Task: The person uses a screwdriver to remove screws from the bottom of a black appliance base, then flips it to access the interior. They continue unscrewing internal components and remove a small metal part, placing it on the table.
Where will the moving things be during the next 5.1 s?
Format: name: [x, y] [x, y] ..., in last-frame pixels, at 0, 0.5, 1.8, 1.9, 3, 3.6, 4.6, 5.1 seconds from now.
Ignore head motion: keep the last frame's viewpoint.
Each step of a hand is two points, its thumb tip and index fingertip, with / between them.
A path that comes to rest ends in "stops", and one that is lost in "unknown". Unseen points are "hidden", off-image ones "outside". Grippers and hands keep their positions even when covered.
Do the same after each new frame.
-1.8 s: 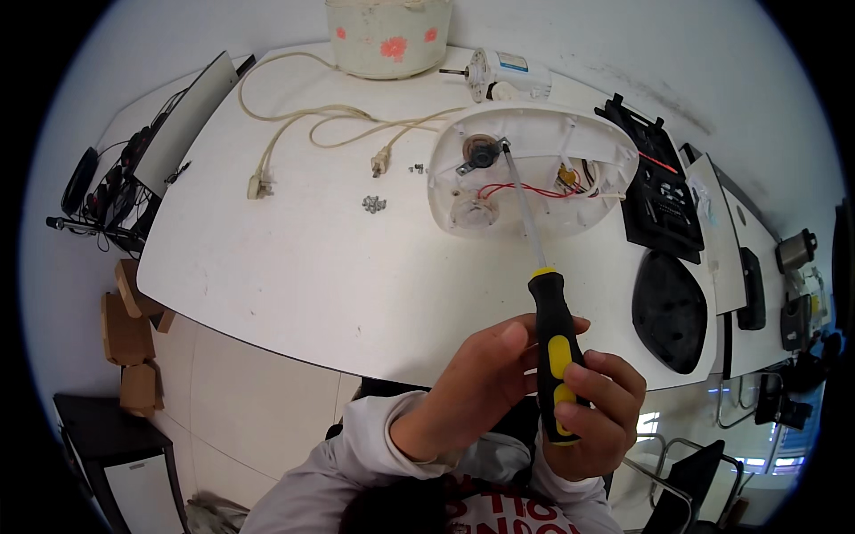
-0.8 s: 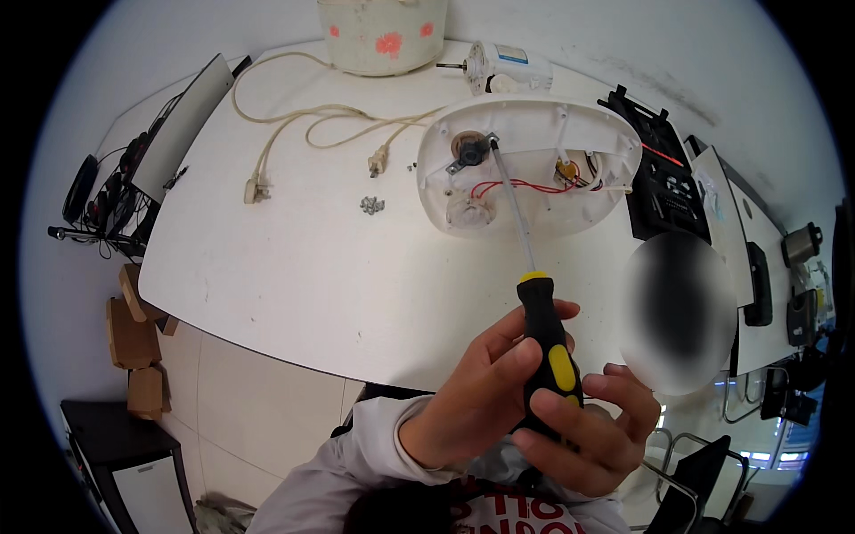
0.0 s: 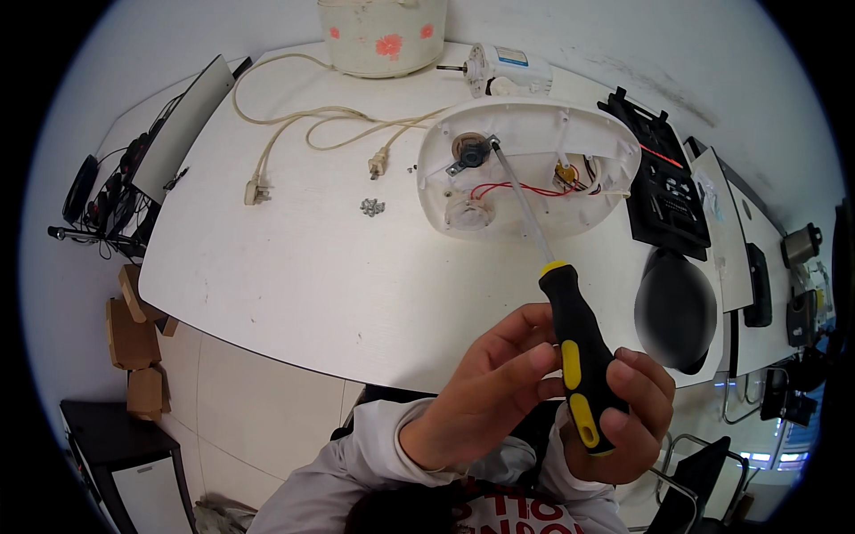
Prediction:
black and yellow screwdriver: [560, 280] [555, 281] [547, 287] [544, 286] [559, 283] [572, 279] [579, 281] [578, 285]
left hand: [536, 344]/[567, 310] [545, 342]/[578, 317] [520, 319]/[578, 309] [516, 314]/[567, 300] [487, 169]/[479, 99] [490, 168]/[477, 99] [491, 168]/[476, 100] [480, 155]/[470, 99]
right hand: [553, 399]/[595, 412] [535, 406]/[544, 426] [534, 393]/[578, 408] [534, 395]/[578, 408] [523, 416]/[563, 420] [550, 413]/[601, 429] [579, 396]/[623, 438] [604, 397]/[703, 407]

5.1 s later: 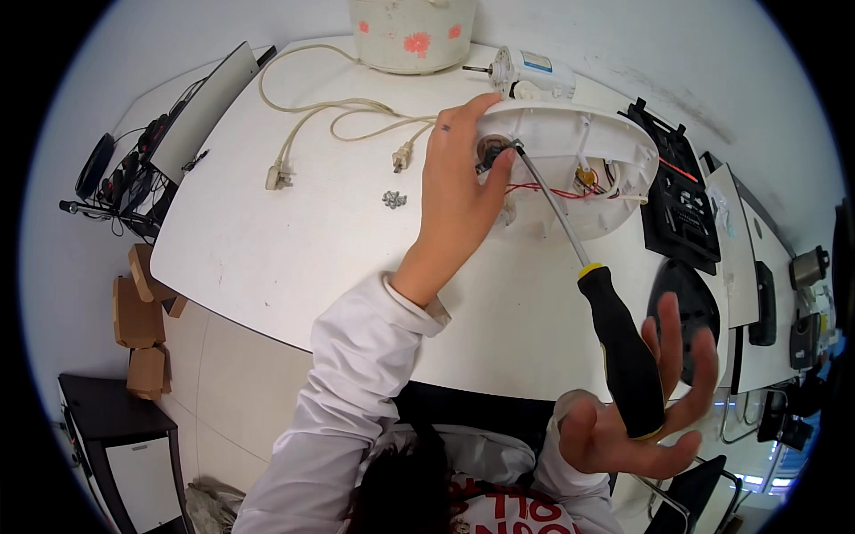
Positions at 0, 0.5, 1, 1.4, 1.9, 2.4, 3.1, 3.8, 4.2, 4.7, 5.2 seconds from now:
black and yellow screwdriver: [596, 282] [589, 284] [566, 288] [560, 289] [575, 284] [593, 286] [583, 288] [578, 295] [561, 299] [561, 302] [556, 306]
small metal screw: [517, 143] [518, 144] [515, 144] [515, 146] [515, 146] [518, 145] [516, 145] [534, 148] stops
left hand: [505, 155]/[498, 100] [509, 158]/[499, 101] [506, 158]/[496, 100] [506, 158]/[495, 100] [505, 157]/[495, 99] [510, 158]/[498, 100] [496, 159]/[471, 101] [565, 360]/[588, 338] [557, 356]/[589, 328] [543, 365]/[573, 314] [546, 353]/[570, 311]
right hand: [615, 392]/[710, 403] [583, 391]/[650, 424] [529, 407]/[557, 424] [528, 429]/[528, 461] [538, 420]/[542, 442] [601, 391]/[622, 443] [572, 388]/[634, 482] [533, 419]/[662, 412] [519, 412]/[515, 434] [504, 417]/[516, 434] [511, 411]/[511, 435]

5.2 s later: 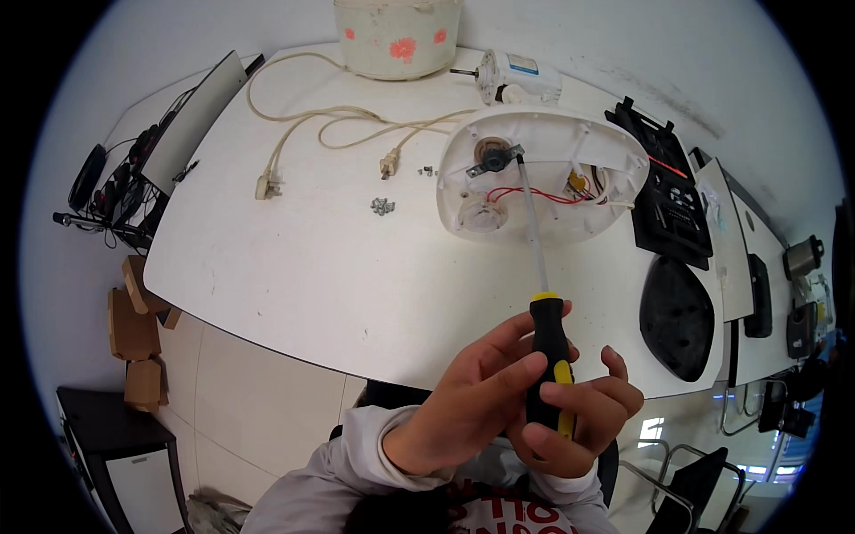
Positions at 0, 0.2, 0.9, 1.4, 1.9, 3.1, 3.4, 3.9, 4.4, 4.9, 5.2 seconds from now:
black and yellow screwdriver: [546, 308] [552, 313] [555, 316] [556, 319] [559, 328] [502, 290] [500, 287] [510, 288] [559, 311] stops
small metal screw: [518, 152] [519, 154] [521, 156] [523, 157] [528, 159] [387, 230] [381, 228] [369, 208] hidden hidden hidden
left hand: [537, 356]/[561, 313] [537, 359]/[557, 312] [541, 363]/[563, 314] [538, 367]/[565, 317] [542, 372]/[569, 325] [377, 235]/[381, 223] [370, 230]/[373, 222] [361, 215]/[365, 204] [424, 190]/[415, 136] [478, 190]/[479, 155] [476, 187]/[477, 161]
right hand: [505, 415]/[505, 438] [525, 399]/[549, 404] [529, 389]/[542, 390] [529, 391]/[539, 397] [526, 405]/[541, 411] [556, 323]/[563, 290] [554, 317]/[560, 288] [564, 321]/[568, 290] [566, 390]/[606, 367] [555, 386]/[596, 365] [552, 386]/[597, 369]

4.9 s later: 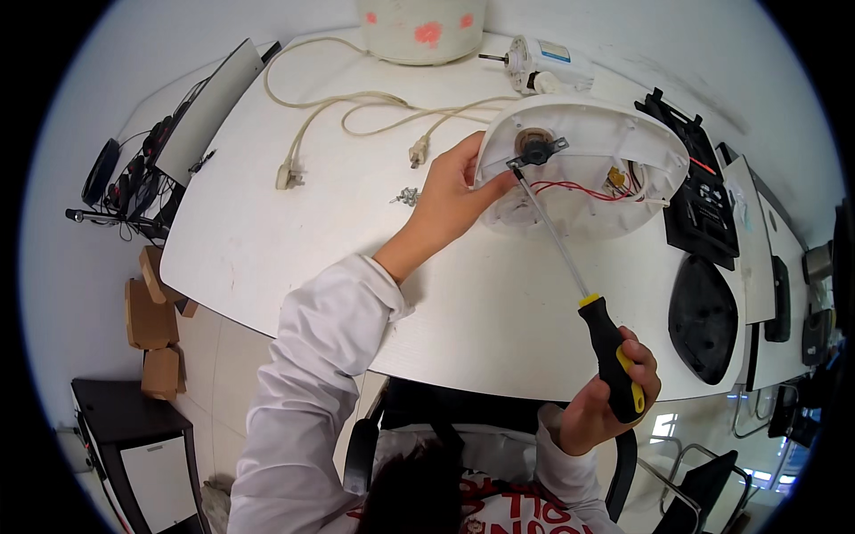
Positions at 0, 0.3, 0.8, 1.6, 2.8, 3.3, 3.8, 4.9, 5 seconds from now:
black and yellow screwdriver: [592, 308] [593, 309] [545, 323] [558, 324] [537, 322] [518, 323] [510, 321] [503, 317] [506, 314]
left hand: [513, 181]/[514, 145] [511, 178]/[512, 151] [511, 178]/[514, 155] [511, 178]/[514, 156] [512, 177]/[516, 158] [518, 177]/[517, 155] [515, 178]/[516, 158] [502, 186]/[494, 140] [485, 193]/[471, 141]
right hand: [589, 390]/[630, 368] [587, 390]/[630, 372] [515, 394]/[524, 406] [524, 395]/[553, 406] [508, 397]/[509, 406] [489, 403]/[486, 409] [449, 412]/[464, 413] [467, 397]/[459, 397] [477, 394]/[466, 400]

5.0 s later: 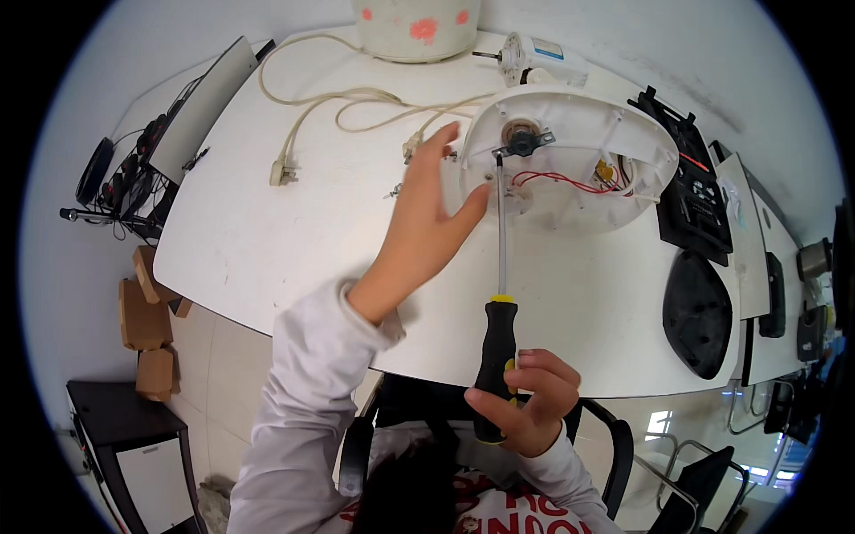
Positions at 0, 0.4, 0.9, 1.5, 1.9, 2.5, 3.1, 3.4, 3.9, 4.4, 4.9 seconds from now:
black and yellow screwdriver: [501, 308] [498, 309] [497, 306] [502, 304] [487, 296] [484, 292] [564, 320] [578, 319] [651, 305] [661, 308] [658, 303]
white plastic appliance housing with wires: [569, 159] [569, 159] [569, 159] [569, 159] [569, 159] [551, 153] [608, 166] [622, 165] [638, 167] stops
left hand: [479, 187]/[465, 136] [486, 323]/[505, 331] [488, 339]/[513, 312] [478, 320]/[505, 292] [476, 315]/[487, 283] [461, 175]/[445, 122] [544, 206]/[528, 161] [552, 205]/[543, 164] [571, 206]/[570, 170] [566, 208]/[570, 164] [605, 306]/[603, 285]
right hand: [473, 390]/[461, 396] [480, 409]/[471, 413] [554, 384]/[520, 362] [517, 421]/[477, 345] [504, 406]/[460, 340] [521, 382]/[463, 330] [593, 378]/[534, 358] [598, 358]/[562, 355] [666, 362]/[661, 322] [673, 375]/[680, 345] [665, 374]/[667, 356]

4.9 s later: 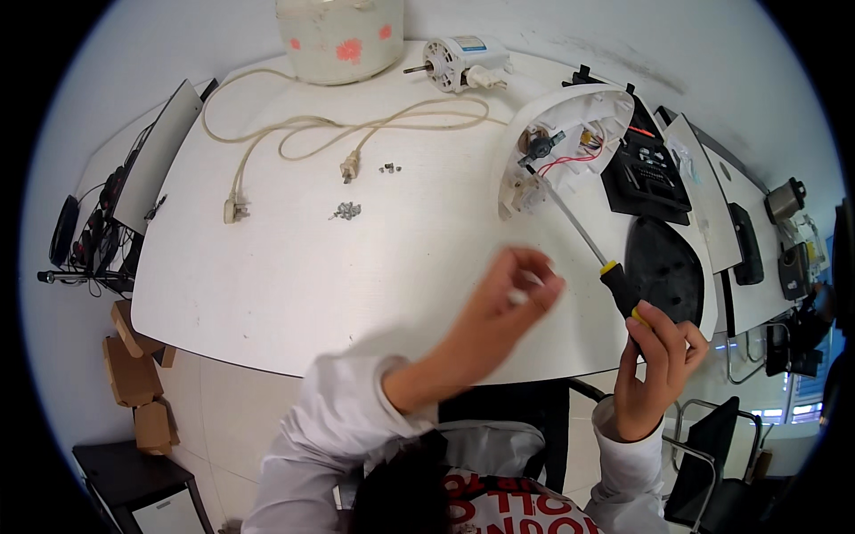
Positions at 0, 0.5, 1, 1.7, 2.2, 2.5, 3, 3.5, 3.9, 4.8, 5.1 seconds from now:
black and yellow screwdriver: [612, 272] [602, 280] [600, 281] [596, 284] [601, 280] [598, 280] [598, 282] [609, 274] [610, 271] [612, 284] [684, 318]
left hand: [551, 285]/[549, 266] [618, 313]/[614, 304] [613, 304]/[626, 285] [608, 301]/[614, 278] [600, 297]/[600, 269] [602, 293]/[606, 267] [596, 291]/[595, 263] [520, 201]/[535, 187] [509, 170]/[524, 164] stops
right hand: [635, 341]/[629, 323] [604, 361]/[638, 333] [624, 366]/[637, 329] [612, 372]/[619, 353] [623, 359]/[638, 326] [611, 367]/[618, 344] [635, 359]/[631, 322] [626, 344]/[629, 328] [632, 342]/[646, 319] [635, 354]/[659, 332] [750, 352]/[757, 319]

